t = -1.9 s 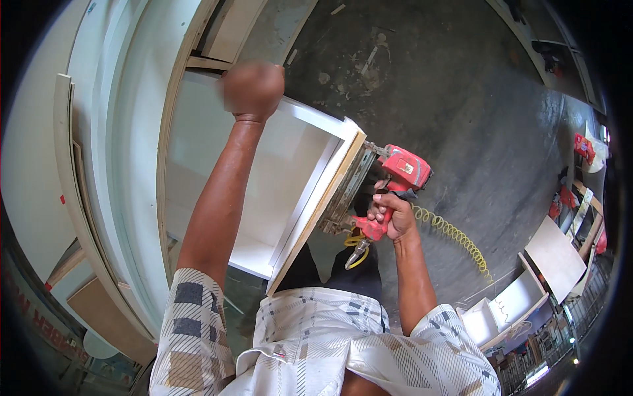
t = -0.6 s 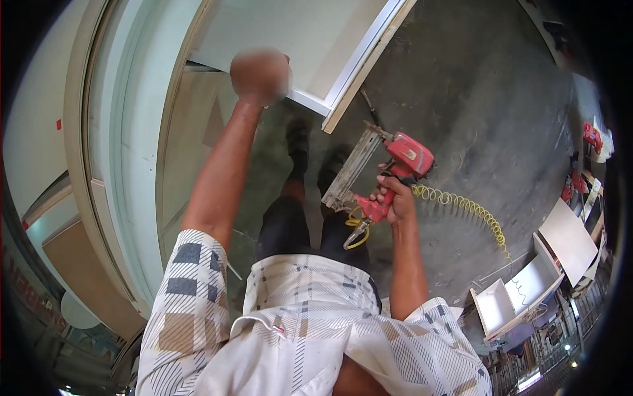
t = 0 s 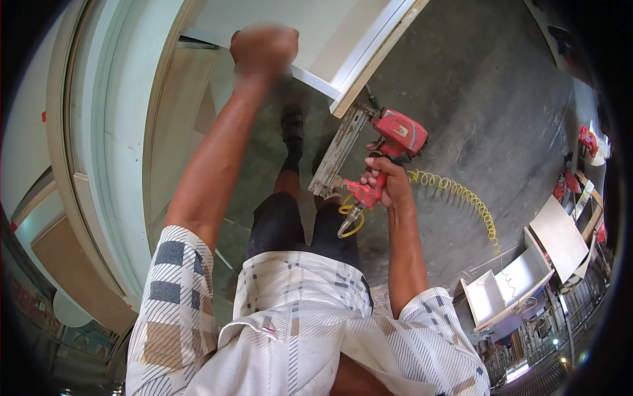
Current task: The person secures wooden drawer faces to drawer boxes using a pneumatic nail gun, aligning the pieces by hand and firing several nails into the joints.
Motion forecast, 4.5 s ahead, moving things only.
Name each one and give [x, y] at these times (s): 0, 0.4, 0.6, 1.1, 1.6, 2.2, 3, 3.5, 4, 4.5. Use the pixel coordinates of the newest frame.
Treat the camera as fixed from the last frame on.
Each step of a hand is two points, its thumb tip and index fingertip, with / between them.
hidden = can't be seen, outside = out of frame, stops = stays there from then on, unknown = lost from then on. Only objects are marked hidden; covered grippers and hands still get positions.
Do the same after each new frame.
red pneumatic nail gun: [378, 153] [378, 154] [378, 152] [371, 142] [368, 142] [364, 146] [385, 178] [431, 167] [430, 159] [417, 164]
white drawer with wooden face: [307, 35] [307, 38] [326, 52] [343, 76] [329, 58] [311, 41] outside outside outside outside
left hand: [284, 29]/[277, 43] [281, 30]/[274, 45] [281, 28]/[273, 41] [283, 22]/[271, 38] [277, 30]/[268, 44] [276, 31]/[270, 43] [352, 46]/[323, 31] [390, 50]/[353, 30] [371, 51]/[356, 30] [316, 33]/[303, 32]
right hand: [371, 161]/[367, 147] [371, 162]/[368, 148] [369, 156]/[368, 144] [365, 145]/[361, 131] [363, 147]/[360, 135] [359, 152]/[355, 139] [381, 182]/[381, 173] [422, 178]/[426, 177] [426, 171]/[430, 168] [413, 173]/[416, 170]

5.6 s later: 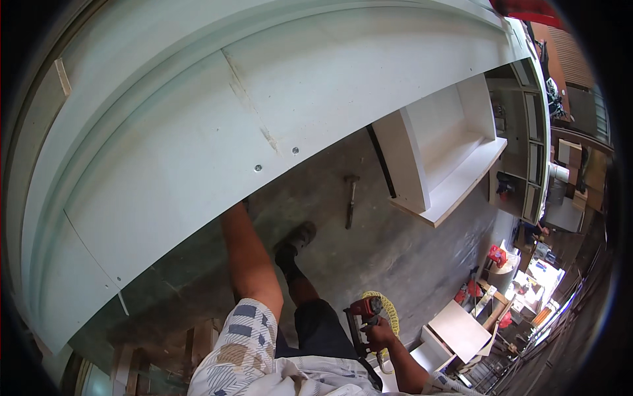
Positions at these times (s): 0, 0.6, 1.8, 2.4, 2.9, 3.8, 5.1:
red pneumatic nail gun: [364, 320] [361, 292] [367, 266] [374, 265] [375, 265] [378, 266] [374, 262]
white drawer with wooden face: hidden [276, 197] [307, 212] [326, 217] [314, 210] [316, 211] [320, 214]
left hand: [193, 169]/[201, 146] [217, 223]/[228, 202] [361, 215]/[344, 214] [386, 258]/[353, 215] [349, 255]/[355, 219] [350, 258]/[358, 217] [354, 258]/[360, 222]
right hand: [363, 330]/[365, 323] [361, 304]/[362, 296] [368, 267]/[362, 261] [370, 271]/[366, 262] [371, 271]/[369, 270] [373, 274]/[368, 263] [369, 267]/[365, 255]

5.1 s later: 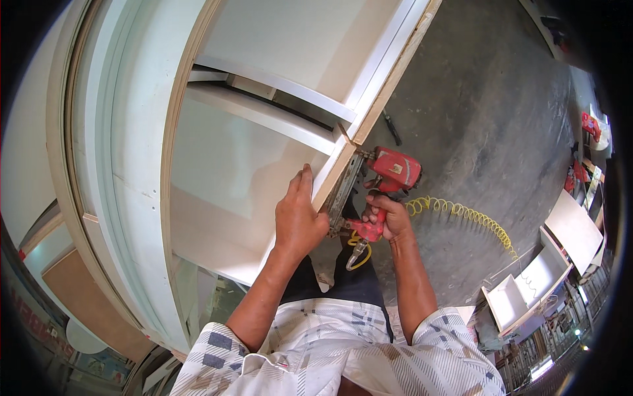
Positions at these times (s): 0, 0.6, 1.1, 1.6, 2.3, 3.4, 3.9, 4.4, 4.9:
red pneumatic nail gun: [378, 190] [379, 193] [373, 229] [337, 264] [330, 268] [333, 253] [330, 254] [327, 262] [323, 266]
white drawer with wooden face: [249, 184] [249, 184] [255, 183] [259, 175] [267, 195] [297, 224] [274, 218] [268, 207] [265, 206]
left hand: [316, 203]/[306, 166] [319, 205]/[303, 163] [283, 187]/[273, 169] [248, 207]/[239, 216] [259, 196]/[256, 199] [260, 197]/[255, 201] [256, 206]/[253, 211] [255, 203]/[253, 210] [252, 203]/[250, 210]
right hand: [370, 199]/[367, 185] [371, 203]/[367, 188] [368, 233]/[366, 218] [333, 269]/[333, 257] [324, 275]/[324, 263] [330, 258]/[328, 245] [326, 259]/[324, 248] [321, 268]/[321, 256] [320, 270]/[320, 271]

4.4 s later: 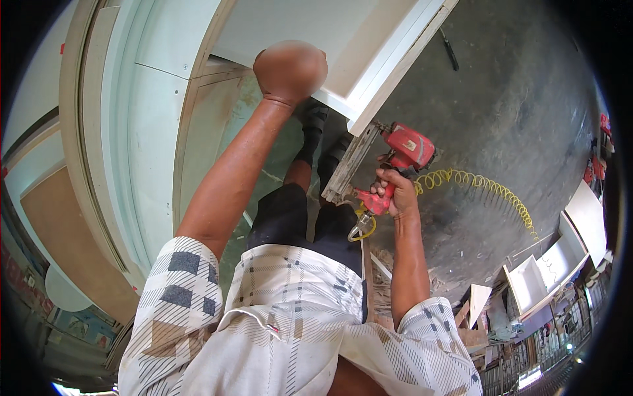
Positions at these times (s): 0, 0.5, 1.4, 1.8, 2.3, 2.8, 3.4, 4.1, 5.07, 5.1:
red pneumatic nail gun: [388, 165] [383, 169] [373, 172] [373, 172] [381, 197] [386, 189] [415, 187] [479, 159] [493, 106] [496, 102]
white drawer with wooden face: [331, 48] [327, 40] [327, 24] outside outside outside hidden hidden hidden hidden
left hand: [311, 48]/[303, 64] [307, 46]/[300, 63] [299, 54]/[291, 68] [390, 94]/[402, 76] [274, 40]/[274, 23] [254, 35]/[254, 19] outside outside [322, 61]/[304, 69] [328, 68]/[311, 78]
right hand: [381, 172]/[379, 159] [379, 175]/[379, 178] [367, 177]/[365, 174] [367, 178]/[369, 168] [375, 201]/[378, 196] [379, 193]/[381, 191] [408, 190]/[409, 190] [474, 167]/[476, 168] [488, 127]/[488, 126] [491, 122]/[490, 120]

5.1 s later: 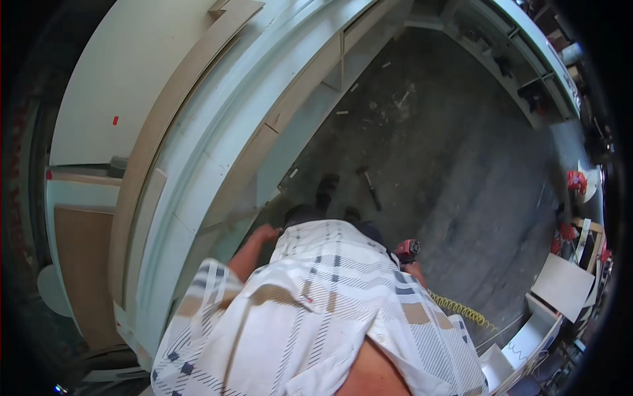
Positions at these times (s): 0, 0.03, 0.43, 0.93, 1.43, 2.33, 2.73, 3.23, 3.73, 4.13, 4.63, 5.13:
red pneumatic nail gun: [407, 251] [408, 249] [413, 220] [377, 230] [343, 260] [262, 321] [276, 328] [281, 328] [276, 322] [288, 328] [272, 302] [266, 302]
white drawer with notched wooden face: hidden hidden hidden [180, 332] [180, 332] hidden hidden [236, 275] [224, 271] [228, 271] [209, 295] [218, 292]
left hand: [281, 230]/[271, 232] [285, 236]/[274, 239] [288, 277]/[290, 283] [260, 306]/[270, 305] [224, 297]/[236, 293] [215, 278]/[224, 272] [193, 269]/[194, 260] [196, 278]/[197, 271] [202, 287]/[203, 279] [233, 297]/[244, 294] [221, 259]/[221, 257] [236, 248]/[234, 249]
right hand: [399, 269]/[402, 267] [401, 265]/[403, 263] [410, 240]/[410, 238] [377, 247]/[378, 244] [347, 275]/[349, 274] [258, 324]/[263, 325] [270, 333]/[276, 331] [275, 333]/[282, 330] [270, 329]/[277, 324] [285, 334]/[290, 333] [269, 306]/[272, 298] [261, 306]/[263, 298]

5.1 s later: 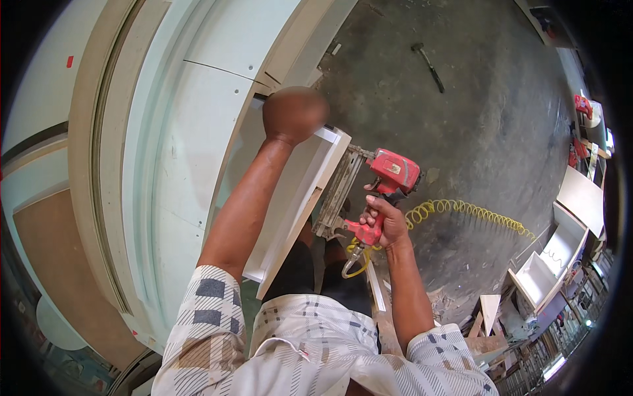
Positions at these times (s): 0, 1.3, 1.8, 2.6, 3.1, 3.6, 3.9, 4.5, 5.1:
red pneumatic nail gun: [376, 190] [370, 186] [368, 187] [370, 190] [370, 192] [375, 189] [387, 189] [531, 308] [427, 285]
white drawer with notched wooden face: [282, 198] [283, 196] [284, 195] [281, 188] [209, 148] stops
left hand: [316, 98]/[307, 106] [312, 114]/[306, 120] [311, 112]/[306, 117] [312, 104]/[305, 112] [319, 110]/[311, 108] [314, 202]/[324, 179] [321, 198]/[330, 177] [270, 179]/[265, 173] [319, 152]/[314, 145]
right hand: [371, 199]/[367, 188] [364, 194]/[360, 185] [361, 195]/[357, 185] [364, 200]/[358, 189] [366, 200]/[363, 187] [369, 191]/[373, 181] [379, 195]/[385, 181] [515, 296]/[513, 297] [428, 279]/[423, 284]

